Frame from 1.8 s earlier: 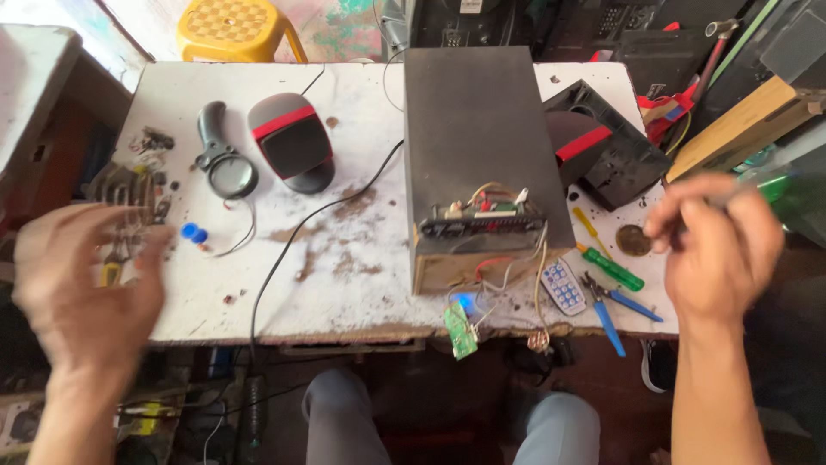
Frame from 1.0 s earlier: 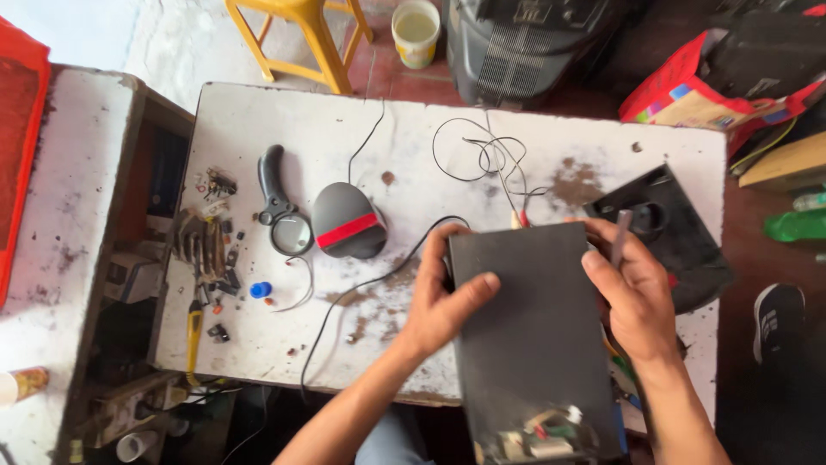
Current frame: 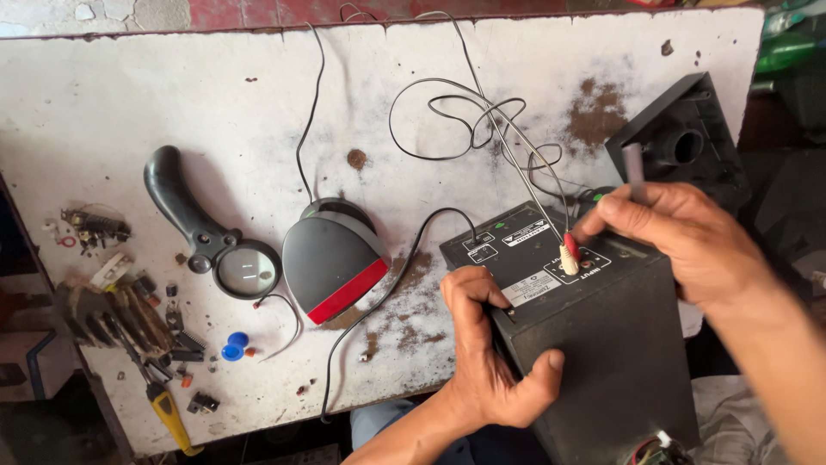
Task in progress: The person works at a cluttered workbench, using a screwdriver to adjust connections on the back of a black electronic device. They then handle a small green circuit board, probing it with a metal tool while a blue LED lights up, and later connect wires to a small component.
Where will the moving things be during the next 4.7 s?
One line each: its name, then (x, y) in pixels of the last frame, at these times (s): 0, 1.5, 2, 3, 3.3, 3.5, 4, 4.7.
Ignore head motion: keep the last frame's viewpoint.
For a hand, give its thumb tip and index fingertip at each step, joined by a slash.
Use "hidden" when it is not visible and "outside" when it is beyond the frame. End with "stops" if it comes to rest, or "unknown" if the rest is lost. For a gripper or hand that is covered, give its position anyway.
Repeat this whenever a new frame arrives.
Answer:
black subwoofer box: (583, 336) (608, 367) (612, 369) (633, 367) (634, 371) (635, 371) (635, 374) (644, 380)
metal tweezers: (636, 181) (671, 322) (677, 345) (675, 360) (680, 375) (756, 353) (664, 400) (731, 365)
red RCA plug with cable: (572, 245) (639, 342) (654, 356) (666, 372) (664, 370) (724, 362) (725, 370) (726, 381)
white RCA plug with cable: (568, 260) (568, 260) (568, 260) (568, 260) (568, 260) (568, 260) (657, 395) (677, 375)
left hand: (563, 359)/(499, 302) (618, 462)/(577, 412) outside/(590, 424) outside/(610, 441) outside/(609, 441) stops
right hand: (613, 206)/(592, 221) (641, 350)/(623, 328) (651, 348)/(650, 351) (667, 364)/(639, 367) (674, 345)/(648, 357) (688, 359)/(683, 357) (666, 412)/(657, 385) (674, 382)/(654, 362)

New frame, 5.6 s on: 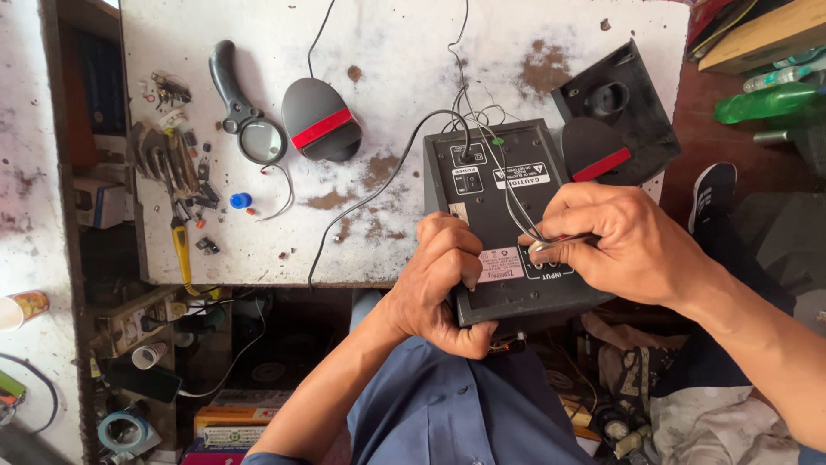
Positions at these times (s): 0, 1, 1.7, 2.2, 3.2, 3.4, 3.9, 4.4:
black subwoofer box: (511, 227) (513, 233) (514, 233) (510, 204) (520, 282) (522, 295) stops
metal tweezers: (565, 240) (616, 230) (588, 239) (678, 208) (649, 324) (642, 381) (563, 360) (563, 384)
red RCA plug with cable: hidden (557, 244) (555, 244) (547, 169) hidden hidden hidden hidden
small wired potentiometer: hidden hidden hidden hidden (548, 394) (548, 394) (550, 366) (555, 384)
left hand: (492, 318)/(472, 279) (488, 324)/(471, 282) (491, 324)/(470, 286) (488, 242)/(457, 204) unknown
right hand: (539, 257)/(538, 244) (564, 243)/(561, 231) (547, 257)/(556, 245) (649, 201)/(607, 202) (622, 311)/(603, 310) (610, 353)/(601, 349) (548, 353)/(562, 346) (558, 367)/(565, 367)

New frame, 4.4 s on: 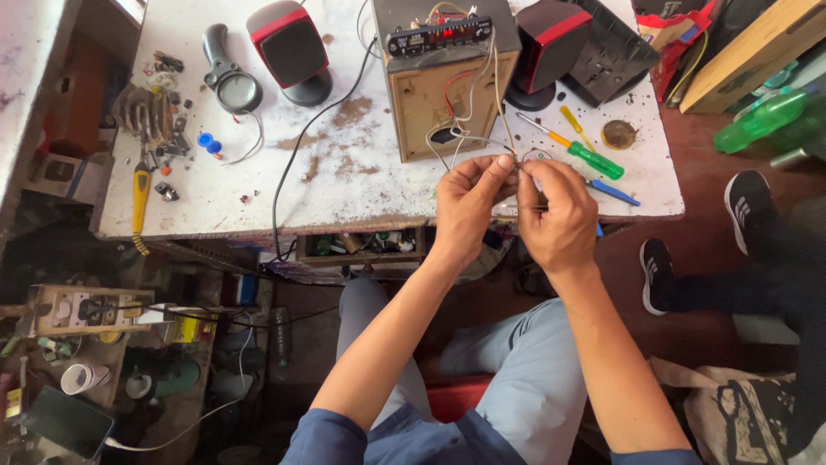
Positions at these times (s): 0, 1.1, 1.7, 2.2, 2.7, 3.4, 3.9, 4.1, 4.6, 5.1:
metal tweezers: (539, 204) (571, 162) (565, 170) (512, 220) (550, 173) (558, 181) (533, 207) (505, 226) (548, 184) (547, 168)
right hand: (524, 173)/(530, 165) (523, 174)/(520, 183) (523, 177)/(517, 188) (518, 180)/(525, 171) (518, 181)/(510, 189) (513, 182)/(518, 187) (511, 186)/(516, 188) (511, 191)/(516, 189) (518, 179)/(514, 193) (515, 180)/(512, 192)

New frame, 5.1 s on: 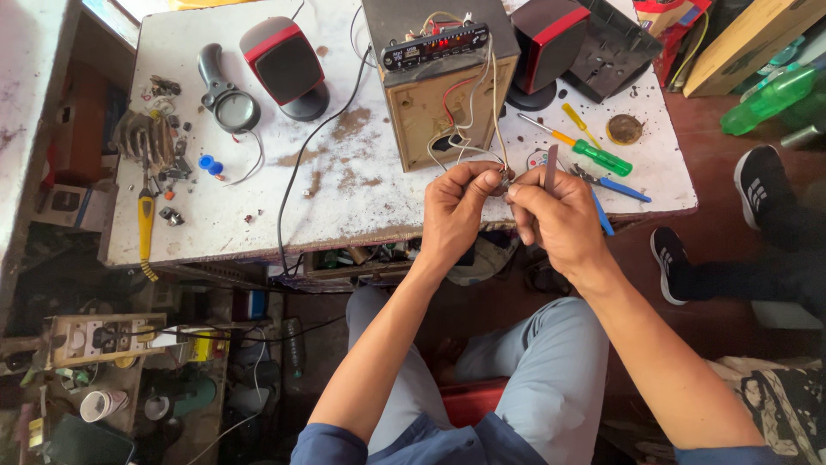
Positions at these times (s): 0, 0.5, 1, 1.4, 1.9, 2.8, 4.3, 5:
black subwoofer box: (439, 75) (439, 75) (439, 75) (439, 75) (439, 75) (439, 75) (439, 75) (470, 30)
metal tweezers: (550, 174) (548, 170) (545, 174) (545, 171) (601, 138) (563, 162) (628, 92) hidden
left hand: (494, 175)/(501, 171) (494, 175)/(500, 169) (494, 175)/(500, 171) (495, 174)/(502, 169) (441, 205)/(451, 205) (500, 174)/(504, 158) (407, 184)/(402, 171) (395, 86)/(385, 47)
right hand: (518, 189)/(516, 201) (524, 186)/(519, 197) (524, 186)/(517, 198) (524, 185)/(518, 199) (589, 142)/(584, 129) (542, 177)/(539, 175) (591, 118)/(578, 126) (547, 148)/(540, 141)

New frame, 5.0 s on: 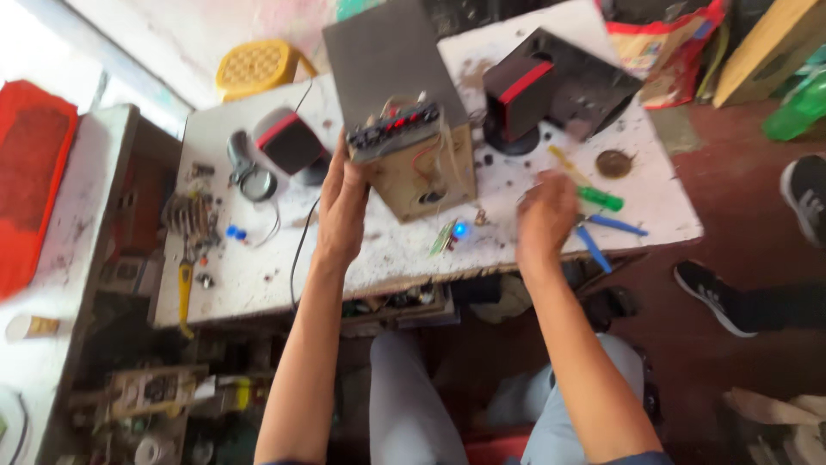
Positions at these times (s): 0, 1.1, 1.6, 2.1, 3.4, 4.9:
black subwoofer box: (400, 116) (370, 200) stops
metal tweezers: hidden (512, 287) (479, 301) stops
green circuit board with blue LED: (447, 238) (453, 252) (451, 264) (453, 260) stops
left hand: (356, 159)/(354, 122) (437, 257)/(438, 246) (432, 260)/(447, 266) (434, 262)/(455, 252) (435, 261)/(455, 254) (435, 264)/(449, 267)
right hand: (531, 190)/(523, 184) (501, 278)/(502, 273) (457, 277)/(461, 265) (461, 267)/(465, 264) (460, 266)/(464, 262) (466, 264)/(470, 266)

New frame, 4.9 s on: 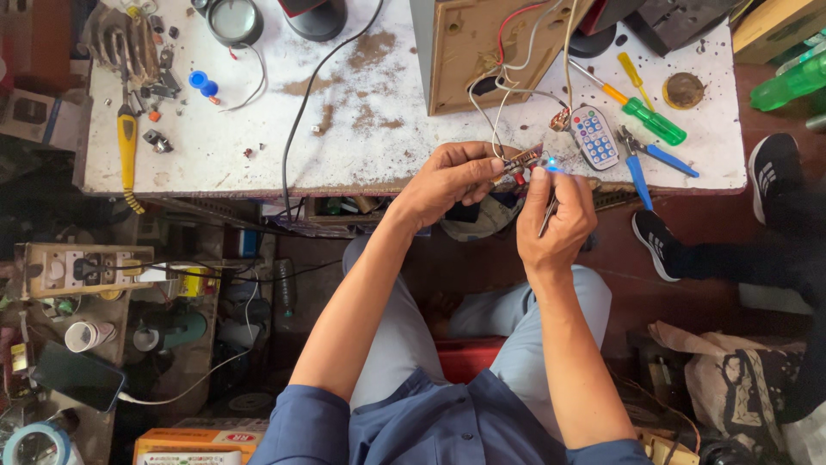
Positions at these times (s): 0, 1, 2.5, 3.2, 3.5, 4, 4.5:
right hand: (541, 169)/(541, 172) (543, 170)/(542, 172) (541, 175)/(545, 174) (522, 179)/(529, 170) (518, 184)/(535, 176) (523, 182)/(532, 176) (523, 178)/(529, 179)

